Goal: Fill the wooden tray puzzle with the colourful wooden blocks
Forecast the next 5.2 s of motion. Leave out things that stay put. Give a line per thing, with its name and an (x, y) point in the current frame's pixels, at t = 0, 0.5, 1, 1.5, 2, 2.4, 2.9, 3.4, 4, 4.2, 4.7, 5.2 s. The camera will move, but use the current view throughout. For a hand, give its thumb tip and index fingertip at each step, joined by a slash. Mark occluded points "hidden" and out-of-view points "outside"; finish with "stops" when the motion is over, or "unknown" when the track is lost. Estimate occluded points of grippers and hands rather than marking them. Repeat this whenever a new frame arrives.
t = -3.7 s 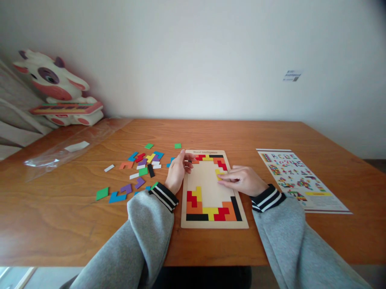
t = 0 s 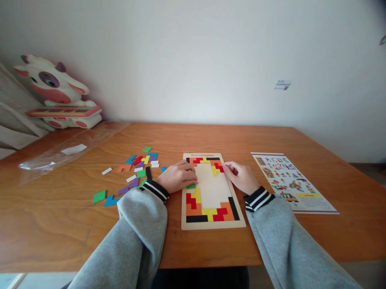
green square block: (148, 187) (148, 187) (148, 187) (148, 187) (148, 187) (148, 187) (148, 187) (153, 193) (149, 177) (149, 178) (159, 179) (212, 175)
green square block: (141, 173) (141, 173) (141, 173) (141, 173) (141, 173) (141, 173) (141, 173) (141, 173) (150, 175) (153, 176) (160, 177) (213, 166)
left hand: (198, 182)/(195, 181) (196, 188)/(195, 178) (199, 192)/(215, 189) (199, 186)/(211, 185) (188, 169)/(194, 163) (156, 167)/(156, 161) (148, 187)/(149, 179) (154, 197)/(158, 185) (150, 180)/(150, 172) (152, 180)/(152, 170) (161, 182)/(163, 173) (214, 179)/(219, 170)
right hand: (224, 167)/(222, 168) (223, 168)/(221, 168) (222, 168)/(221, 169) (222, 169)/(221, 169) (222, 170)/(221, 170) (223, 170)/(221, 170) (222, 170)/(220, 170) (222, 170)/(219, 170) (221, 171)/(218, 171) (221, 171)/(218, 171) (221, 169)/(218, 169) (215, 171)/(208, 169)

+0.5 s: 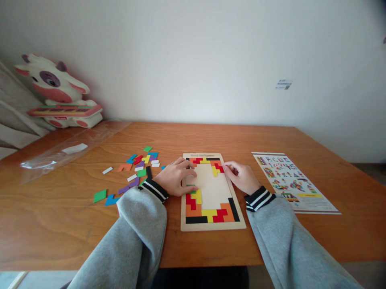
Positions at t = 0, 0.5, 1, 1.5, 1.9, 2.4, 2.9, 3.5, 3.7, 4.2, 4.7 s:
green square block: (148, 185) (148, 185) (148, 185) (148, 185) (148, 185) (148, 185) (154, 192) (150, 176) (150, 177) (160, 179) (212, 174)
green square block: (142, 173) (142, 173) (142, 173) (142, 173) (142, 173) (142, 173) (142, 173) (151, 174) (154, 175) (161, 176) (214, 166)
left hand: (197, 187)/(196, 178) (200, 191)/(216, 189) (200, 185)/(212, 185) (189, 168)/(195, 163) (157, 167)/(157, 160) (149, 186)/(150, 179) (155, 196)/(159, 184) (151, 179)/(151, 171) (153, 180)/(153, 169) (162, 181)/(164, 172) (215, 178)/(221, 170)
right hand: (224, 168)/(222, 168) (223, 168)/(222, 169) (223, 168)/(222, 169) (223, 170)/(222, 169) (224, 170)/(222, 170) (223, 170)/(221, 170) (223, 169)/(220, 170) (222, 170)/(219, 171) (222, 171)/(219, 171) (222, 169)/(219, 169) (216, 170)/(209, 169)

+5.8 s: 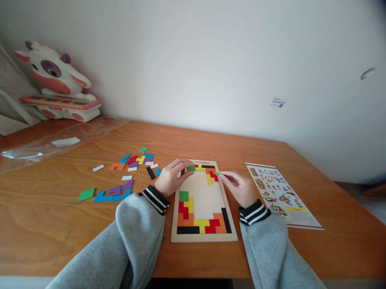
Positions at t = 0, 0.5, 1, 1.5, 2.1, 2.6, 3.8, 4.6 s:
green square block: (218, 174) (216, 185) stops
green square block: (191, 169) (183, 164) (183, 165) (173, 163) (174, 169) (174, 168) (171, 171) (171, 171)
left hand: (194, 173)/(196, 166) (187, 167)/(187, 163) (185, 167)/(186, 164) (175, 166)/(177, 163) (178, 169)/(180, 167) (177, 169)/(179, 167) (162, 163)/(161, 158) (149, 159)/(151, 154)
right hand: (221, 177)/(219, 174) (218, 190)/(213, 187) (218, 190)/(213, 187) (221, 184)/(218, 178) (228, 161)/(229, 170) (240, 162)/(235, 160) (237, 162)/(239, 156) unknown

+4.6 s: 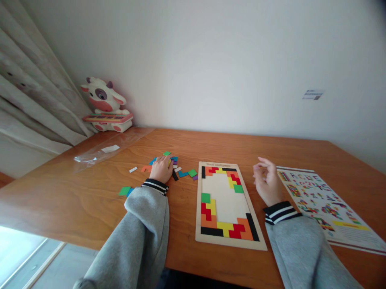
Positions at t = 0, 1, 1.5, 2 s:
left hand: (172, 161)/(173, 157) (166, 168)/(173, 161) (175, 164)/(176, 159) (176, 166)/(178, 161)

